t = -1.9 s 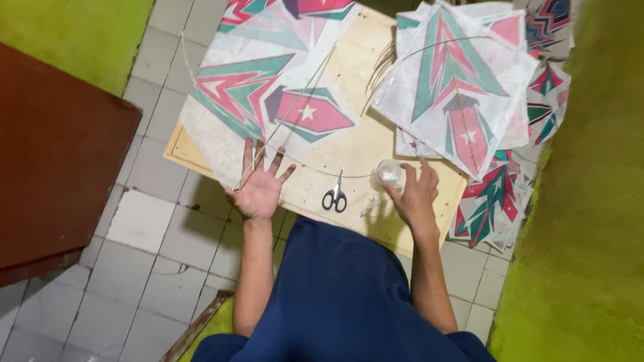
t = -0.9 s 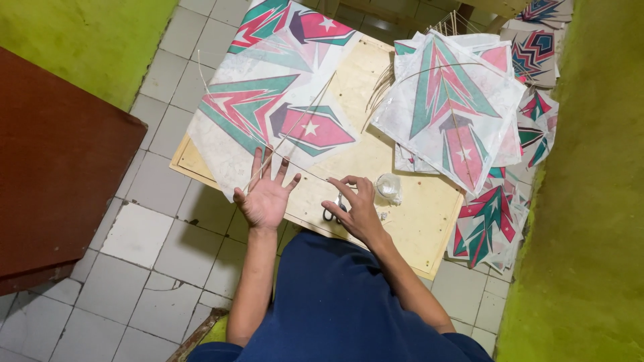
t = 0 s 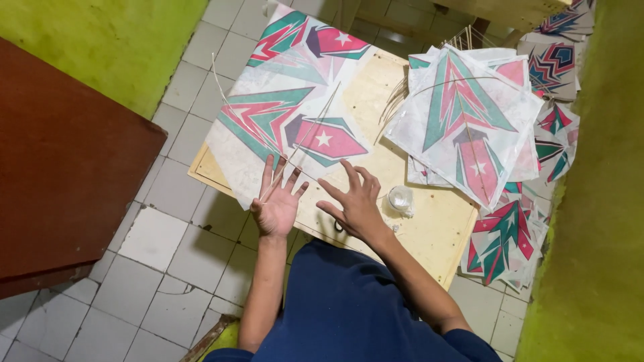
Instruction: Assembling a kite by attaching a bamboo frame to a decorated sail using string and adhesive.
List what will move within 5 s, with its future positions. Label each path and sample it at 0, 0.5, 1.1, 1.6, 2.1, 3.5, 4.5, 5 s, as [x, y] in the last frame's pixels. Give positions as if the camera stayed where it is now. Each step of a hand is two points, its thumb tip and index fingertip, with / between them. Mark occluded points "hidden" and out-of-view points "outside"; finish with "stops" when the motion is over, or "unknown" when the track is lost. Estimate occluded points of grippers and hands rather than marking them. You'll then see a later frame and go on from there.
left hand: [252, 204]/[271, 154] [246, 201]/[270, 154] [247, 200]/[268, 153] [246, 194]/[268, 151] [247, 194]/[269, 151] [230, 197]/[264, 149] [227, 203]/[266, 157] [219, 208]/[261, 159]
right hand: [317, 204]/[320, 182] [336, 213]/[334, 192] [333, 240]/[328, 192] [349, 238]/[328, 195] [352, 224]/[318, 192] [448, 198]/[502, 192] [379, 200]/[391, 195] [371, 201]/[380, 198]

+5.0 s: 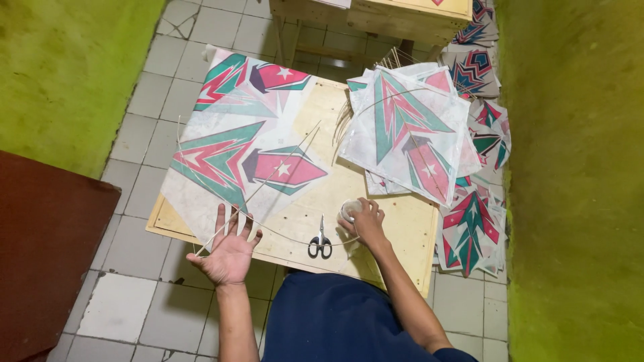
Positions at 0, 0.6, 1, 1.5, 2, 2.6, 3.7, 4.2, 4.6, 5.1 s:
left hand: [183, 263]/[222, 204] [177, 263]/[216, 203] [176, 259]/[213, 201] [174, 254]/[212, 203] [185, 253]/[216, 205] [188, 256]/[216, 206] [187, 251]/[219, 202] [186, 250]/[219, 202] [190, 248]/[221, 200] [193, 241]/[226, 194]
right hand: [340, 222]/[348, 218] [342, 221]/[355, 221] [344, 221]/[358, 223] [348, 226]/[362, 214] [322, 243]/[326, 219] [313, 249]/[315, 228] [344, 221]/[353, 213] [344, 218]/[354, 217] [354, 225]/[366, 210] [321, 239]/[323, 221]

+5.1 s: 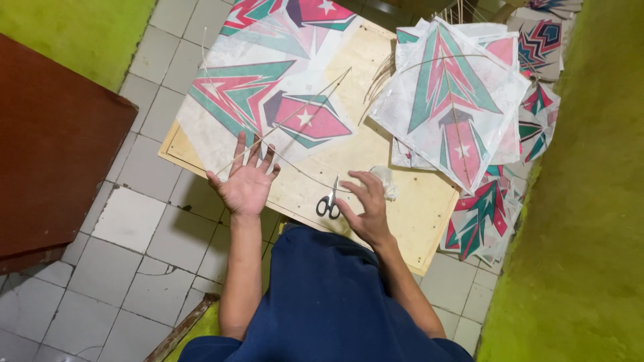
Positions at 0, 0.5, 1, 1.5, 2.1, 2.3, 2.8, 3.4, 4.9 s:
left hand: [203, 175]/[244, 133] [202, 176]/[243, 135] [200, 175]/[242, 135] [199, 174]/[240, 137] [199, 182]/[239, 139] [197, 185]/[241, 139] [196, 187]/[241, 138] [198, 183]/[236, 138] [199, 176]/[236, 138]
right hand: [335, 199]/[341, 182] [327, 202]/[329, 190] [324, 201]/[325, 190] [381, 189]/[384, 185] [363, 180]/[376, 176] [362, 177]/[373, 175] [363, 178]/[376, 178] [352, 202]/[359, 193] [323, 206]/[324, 193]

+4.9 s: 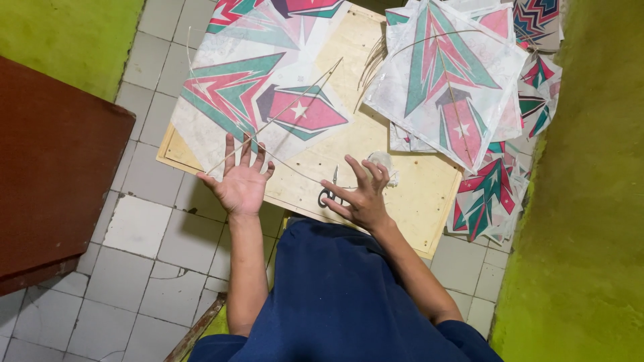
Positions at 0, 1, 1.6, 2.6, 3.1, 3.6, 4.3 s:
bamboo kite frame with string: [270, 123] [268, 120] [261, 98] [257, 85] [255, 84] [258, 82] [260, 80]
left hand: [196, 177]/[230, 135] [192, 171]/[228, 130] [170, 142]/[216, 103] [158, 111]/[216, 86] [152, 108]/[212, 83] [154, 103]/[214, 80] [154, 102]/[212, 79]
right hand: [323, 197]/[322, 183] [326, 197]/[327, 188] [359, 183]/[365, 180] [356, 161]/[372, 158] [348, 171]/[368, 170] [297, 198]/[314, 183] [312, 194]/[327, 186]

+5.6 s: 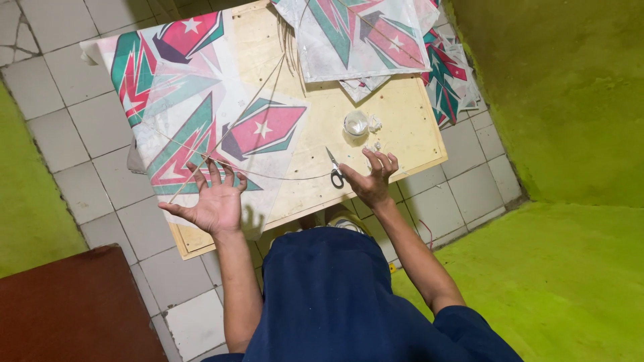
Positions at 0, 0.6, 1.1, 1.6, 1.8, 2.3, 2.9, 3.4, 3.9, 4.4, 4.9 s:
left hand: [161, 207]/[189, 163] [158, 203]/[185, 163] [160, 203]/[186, 164] [162, 207]/[187, 166] [161, 208]/[187, 166] [164, 208]/[188, 166] [164, 207]/[187, 164] [161, 206]/[186, 164] [162, 208]/[188, 166] [172, 211]/[192, 165] [174, 223]/[189, 164]
right hand: [342, 166]/[341, 166] [332, 170]/[331, 170] [316, 188]/[314, 179] [333, 183]/[331, 176] [322, 188]/[319, 180] [316, 192]/[312, 184] [298, 189]/[290, 186] [348, 177]/[345, 172] [323, 188]/[321, 179] [286, 207]/[278, 186] [261, 199]/[247, 176]

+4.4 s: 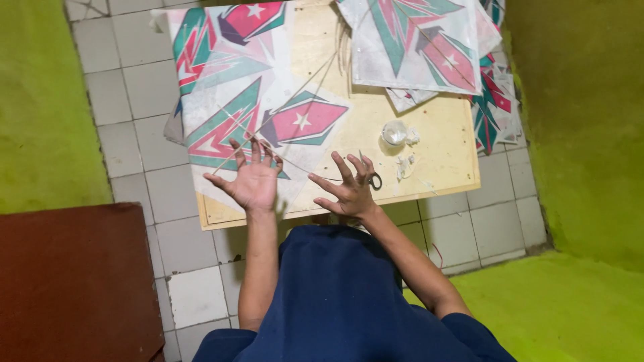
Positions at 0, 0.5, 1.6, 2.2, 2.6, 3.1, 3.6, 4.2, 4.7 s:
bamboo kite frame with string: [273, 116] [269, 119] [308, 165] [294, 186] [246, 137] [204, 119] [210, 123] [230, 122] [220, 98]
left hand: [207, 180]/[232, 141] [207, 191]/[231, 140] [279, 255]/[277, 196] [267, 298]/[263, 228] [158, 285]/[165, 203] [61, 243]/[101, 160] [67, 222]/[114, 150] [89, 208]/[110, 141] [72, 127]/[82, 123]
right hand: [313, 199]/[310, 177] [292, 187]/[283, 161] [389, 148]/[390, 135] [409, 115]/[417, 104] [389, 19]/outside [351, 27]/[352, 8] [352, 40]/[357, 20] [391, 52]/[391, 39] [395, 55]/[392, 54]

